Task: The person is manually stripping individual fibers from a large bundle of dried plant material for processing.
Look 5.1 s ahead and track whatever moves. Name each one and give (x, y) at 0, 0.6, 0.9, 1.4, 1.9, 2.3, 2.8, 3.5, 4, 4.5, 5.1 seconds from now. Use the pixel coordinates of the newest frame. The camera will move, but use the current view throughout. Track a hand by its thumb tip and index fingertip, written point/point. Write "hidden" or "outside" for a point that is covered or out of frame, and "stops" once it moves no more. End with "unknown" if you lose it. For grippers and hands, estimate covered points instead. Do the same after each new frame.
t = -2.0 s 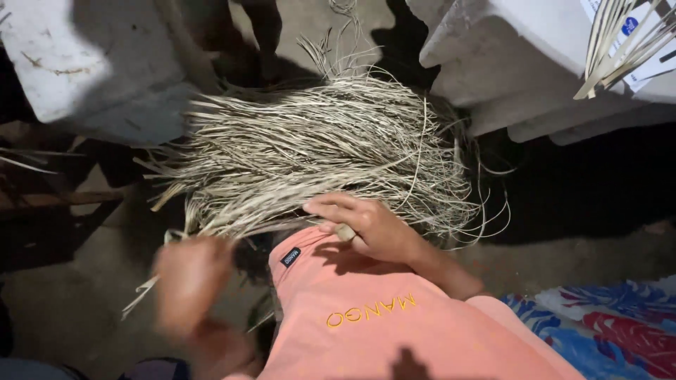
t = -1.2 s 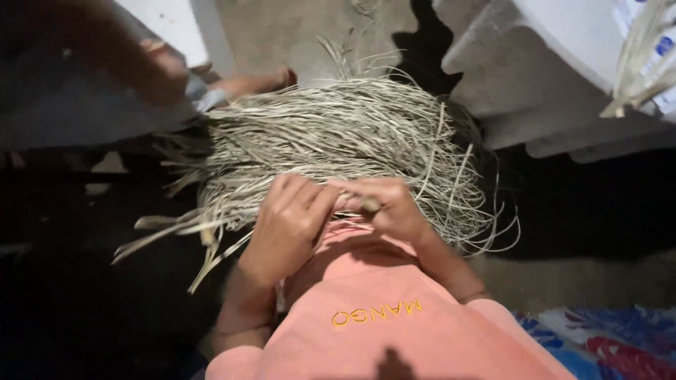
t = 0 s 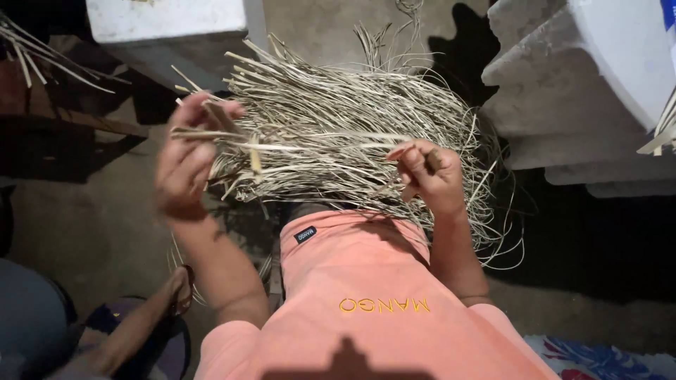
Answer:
flat wooden stick: (425, 171) (441, 155) (514, 145) (540, 156) (524, 166) (531, 168) (559, 178) (412, 167) (569, 155) (659, 205) (387, 156)
small bunch of dried leaf strips: (317, 146) (369, 125) (469, 93) (557, 74) (513, 108) (511, 120) (449, 136) (385, 169) (452, 161) (548, 151) (441, 106)
left hand: (214, 151)/(215, 99) (278, 204)/(309, 153) (283, 178)/(294, 163) (179, 173)/(110, 186) (317, 123)/(341, 94) (356, 139)/(336, 105) (329, 112)/(337, 116) (381, 169)/(385, 178) (321, 193)/(324, 199) (243, 143)/(245, 146) (348, 153)/(339, 164)
right hand: (407, 148)/(391, 153) (447, 112)/(426, 124) (569, 112)/(551, 112) (596, 124)/(573, 122) (540, 133)/(524, 135) (538, 140)/(521, 145) (570, 179)/(558, 178) (394, 140)/(388, 169) (562, 115)/(541, 142) outside (393, 126)/(372, 126)

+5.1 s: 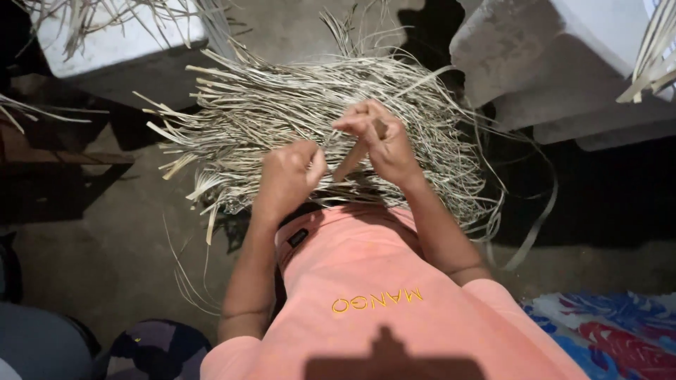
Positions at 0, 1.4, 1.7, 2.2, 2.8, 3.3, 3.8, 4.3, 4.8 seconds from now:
flat wooden stick: (359, 151) (381, 138) (425, 117) (401, 156) (387, 154) (420, 137) (506, 116) (353, 169) (438, 122)
small bunch of dried leaf strips: (407, 90) (370, 148) (342, 162) (434, 113) (413, 119) (391, 143) (386, 122) (369, 125) (372, 151)
left hand: (321, 153)/(314, 165) (351, 194)/(341, 220) (223, 271)/(221, 268) (360, 171)/(350, 132) (367, 159)/(360, 166) (354, 178)/(349, 184) (287, 171)/(292, 180) (316, 174)/(320, 179) (303, 197)/(305, 208)
right hand: (360, 119)/(339, 122) (373, 88)/(375, 125) (433, 69)/(425, 92) (383, 106)/(394, 134) (365, 119)/(384, 150) (416, 94)/(420, 122) (505, 89)/(505, 76) (315, 171)/(314, 159) (426, 87)/(431, 114)

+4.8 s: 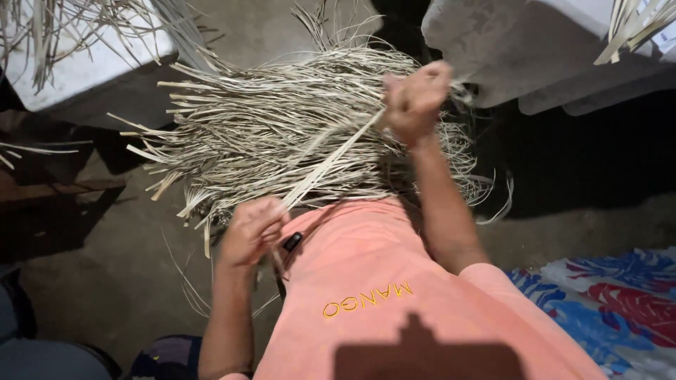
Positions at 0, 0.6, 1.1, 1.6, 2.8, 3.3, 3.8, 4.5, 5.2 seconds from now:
flat wooden stick: (407, 111) (317, 201) (318, 144) (362, 109) (365, 97) (288, 157) (345, 98) (454, 78) (300, 166)
small bunch of dried leaf strips: (343, 150) (335, 130) (299, 159) (301, 135) (301, 147) (285, 155) (289, 150) (295, 121) (291, 149)
left hand: (280, 207)/(284, 218) (281, 196)/(286, 204) (269, 206)/(276, 212) (194, 210)/(207, 217) (229, 230)/(242, 215) (281, 177)/(275, 184) (231, 239)/(236, 226) (195, 201)/(202, 209) (280, 176)/(269, 182)
right hand: (390, 76)/(399, 104) (285, 191)/(281, 184) (298, 126)/(319, 148) (350, 61)/(356, 88) (352, 48)/(358, 80) (258, 148)/(285, 163) (326, 49)/(339, 85) (442, 35)/(426, 45) (273, 134)/(250, 130)

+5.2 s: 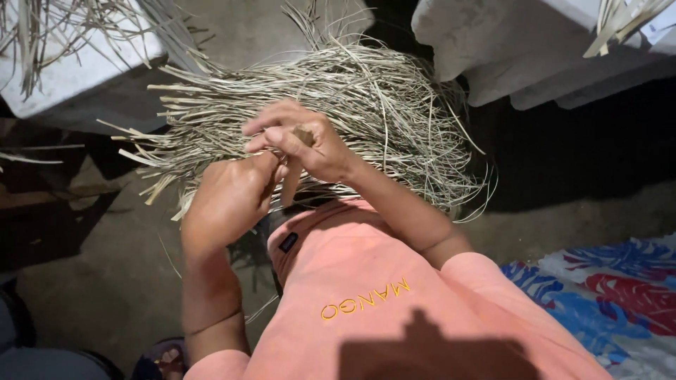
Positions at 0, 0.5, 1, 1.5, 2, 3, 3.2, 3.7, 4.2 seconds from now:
flat wooden stick: (295, 167) (351, 121) (445, 104) (550, 157) (394, 149) (284, 168) (276, 168) (273, 175) (275, 157)
small bunch of dried leaf strips: (285, 150) (305, 141) (309, 140) hidden hidden (201, 82) (245, 94) (98, 176) (170, 84)
left hand: (275, 177)/(264, 183) (254, 199)/(243, 201) (158, 207)/(166, 196) unknown
right hand: (266, 135)/(244, 131) (335, 70)/(325, 59) (464, 47)/(454, 46) (605, 108)/(588, 107) (351, 142)/(356, 113) (240, 165)/(235, 153) (240, 149)/(243, 156) (247, 171)/(243, 167) (256, 161)/(245, 118)

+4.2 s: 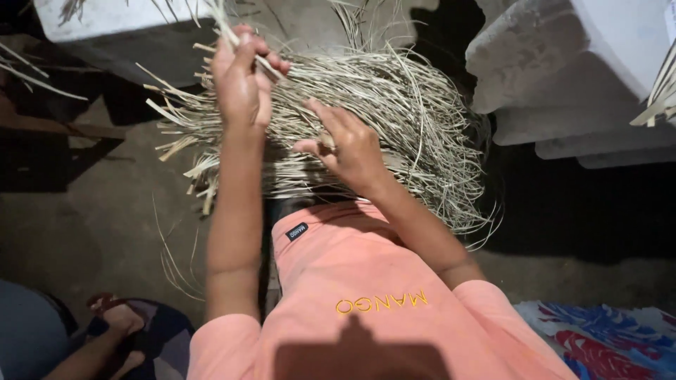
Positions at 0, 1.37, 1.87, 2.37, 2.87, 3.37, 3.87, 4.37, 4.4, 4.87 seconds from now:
flat wooden stick: (327, 144) (349, 137) (437, 149) (545, 169) (641, 186) (523, 155) (430, 130) (446, 148) (441, 158) (403, 168)
small bunch of dried leaf strips: (243, 44) (304, 94) (214, 173) hidden hidden hidden hidden hidden hidden hidden
small bunch of dried leaf strips: hidden hidden hidden hidden outside (503, 128) (413, 116) (385, 91) (384, 90) (420, 109)
left hand: (244, 34)/(246, 28) (283, 57)/(294, 56) unknown
right hand: (307, 142)/(311, 98) (331, 128)/(331, 127) (385, 157)/(377, 152) (622, 107)/(619, 96) outside (494, 127)/(494, 126) (412, 122)/(415, 121) (429, 115)/(427, 110) (424, 120)/(424, 117) (391, 121)/(384, 137)

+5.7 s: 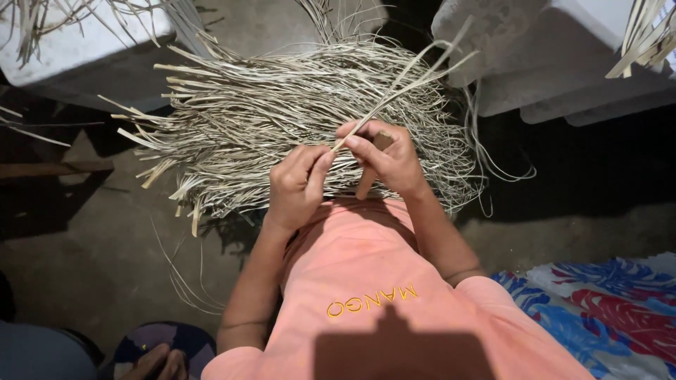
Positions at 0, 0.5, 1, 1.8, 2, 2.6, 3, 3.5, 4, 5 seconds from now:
small bunch of dried leaf strips: (389, 99) (392, 83) (398, 92) (387, 84) (382, 81) (369, 65) (388, 88) (376, 82) (378, 77) (399, 89)
left hand: (332, 154)/(334, 154) (335, 163)/(345, 158) (339, 157)/(341, 150) (347, 154)/(334, 147) (343, 151)/(340, 152) (333, 140)/(340, 141) (331, 148)/(339, 153) (334, 149)/(336, 147) (336, 144)/(345, 148) (332, 142)/(337, 147)
right hand: (352, 136)/(344, 131) (352, 134)/(348, 137) (349, 148)/(346, 134) (344, 158)/(336, 141) (342, 162)/(337, 136) (339, 148)/(337, 126) (342, 146)/(347, 147) (345, 128)/(349, 141) (349, 123)/(349, 137) (341, 142)/(342, 135)

